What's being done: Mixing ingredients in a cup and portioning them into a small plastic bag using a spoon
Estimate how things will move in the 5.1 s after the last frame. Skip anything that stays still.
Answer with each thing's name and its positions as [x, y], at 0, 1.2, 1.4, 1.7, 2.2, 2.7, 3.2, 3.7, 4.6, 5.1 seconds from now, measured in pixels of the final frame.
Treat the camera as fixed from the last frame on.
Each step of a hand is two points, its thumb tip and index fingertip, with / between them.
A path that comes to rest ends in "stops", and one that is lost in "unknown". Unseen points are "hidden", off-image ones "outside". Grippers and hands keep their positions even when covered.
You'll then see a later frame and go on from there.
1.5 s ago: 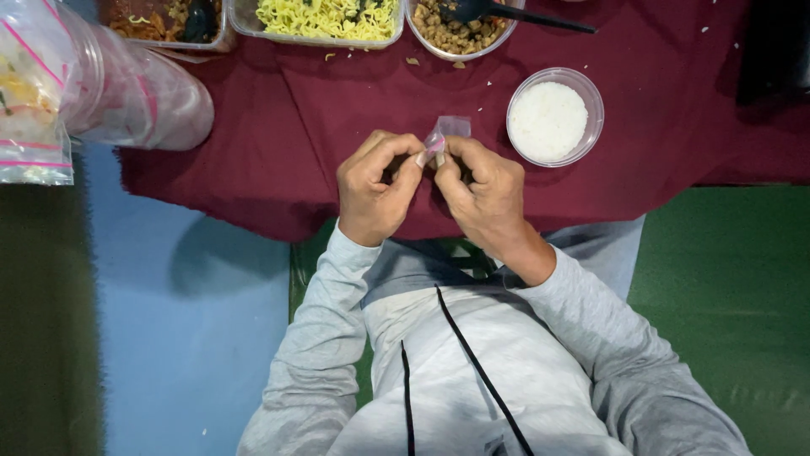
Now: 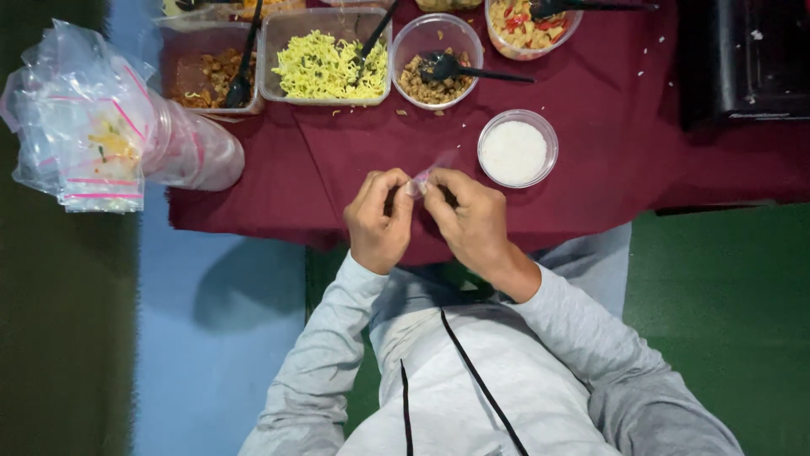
small clear zip bag with pink seal: [428, 175] [469, 179] [473, 195] [471, 205] [460, 193] [434, 195] [433, 180] [427, 171] [419, 169] [416, 175]
left hand: [404, 183]/[407, 184] [457, 205]/[429, 167] [497, 233]/[462, 164] [477, 194]/[478, 173] [467, 179]/[474, 163] [439, 178]/[442, 175] [452, 185]/[447, 149] [448, 164]/[443, 157] [443, 176]/[433, 167] [444, 175]/[432, 175]
right hand: [427, 183]/[426, 179] [507, 182]/[500, 170] [493, 192]/[487, 179] [473, 199]/[475, 187] [467, 178]/[469, 178] [443, 182]/[440, 173] [442, 171]/[440, 162] [443, 161]/[440, 152] [415, 173]/[422, 173] [412, 182]/[420, 176]

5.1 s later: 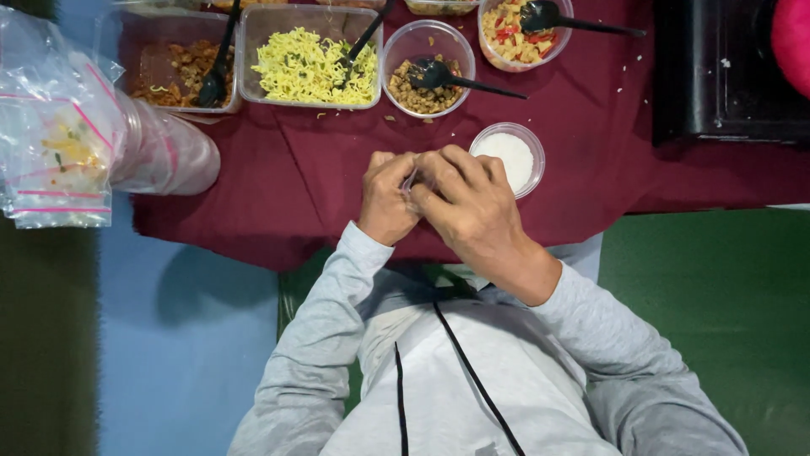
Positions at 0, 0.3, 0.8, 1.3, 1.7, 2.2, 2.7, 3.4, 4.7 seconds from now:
clear round cup of white rice: [508, 160] [508, 160] [501, 166] [493, 189] stops
black plastic spork: [466, 82] [466, 82] [466, 82] [466, 82] [466, 82] [464, 72] [457, 84] [449, 56] [470, 62]
left hand: [435, 182]/[423, 182] [457, 195]/[435, 187] [453, 184]/[432, 179] [445, 175]/[425, 175] stops
right hand: [408, 194]/[415, 187] [477, 169]/[483, 147] [533, 155]/[526, 140] [526, 174]/[517, 160] [524, 122]/[536, 101] [484, 82]/[489, 74] [451, 89]/[459, 79] [463, 43]/[463, 57] [487, 42]/[493, 65]

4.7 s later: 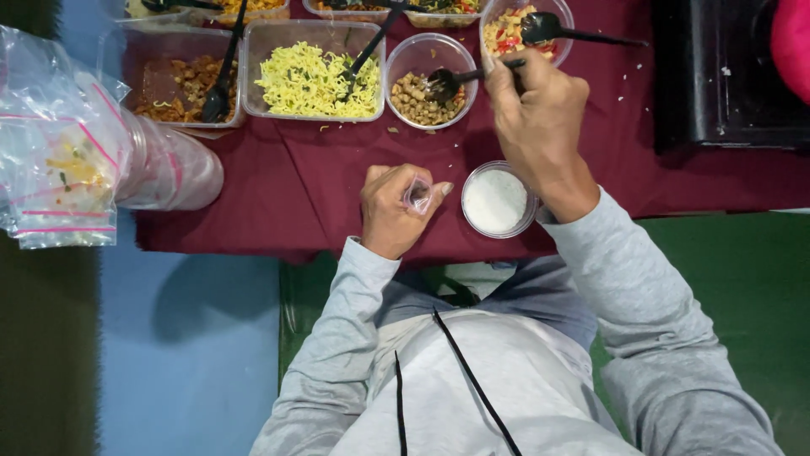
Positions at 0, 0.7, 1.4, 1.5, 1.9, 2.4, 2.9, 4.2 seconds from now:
small clear zip bag with pink seal: [418, 195] [418, 194] [418, 193] [418, 194] [415, 191] [403, 184] stops
black plastic spork: [475, 75] [468, 75] [480, 75] [485, 74] [499, 76] [511, 90] [508, 78] [507, 74]
left hand: [448, 184]/[425, 193] [450, 184]/[427, 192] [451, 184]/[427, 191] [450, 184]/[426, 191] [447, 179]/[425, 189] [434, 167]/[413, 178] stops
right hand: [492, 56]/[497, 77] [491, 51]/[484, 74] [512, 53]/[511, 69] [518, 54]/[521, 72] [532, 56]/[535, 73] [549, 63]/[552, 89] [544, 51]/[547, 77] [546, 47]/[550, 71]

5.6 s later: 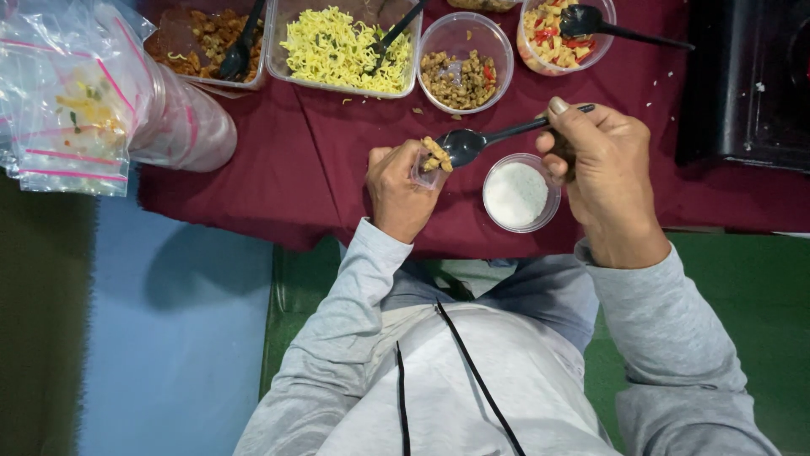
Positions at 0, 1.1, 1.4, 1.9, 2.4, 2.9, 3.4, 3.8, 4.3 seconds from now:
black plastic spork: [511, 130] [486, 168] [492, 173] [496, 180] [554, 101] [496, 44] [499, 51] [504, 65] [525, 71]
right hand: [549, 101]/[547, 117] [513, 166]/[510, 166] [513, 177]/[518, 173] [515, 181]/[521, 180] [595, 96]/[589, 99] [511, 43]/[510, 43] [527, 35]/[514, 61] [542, 37]/[525, 45] [570, 46]/[557, 68]

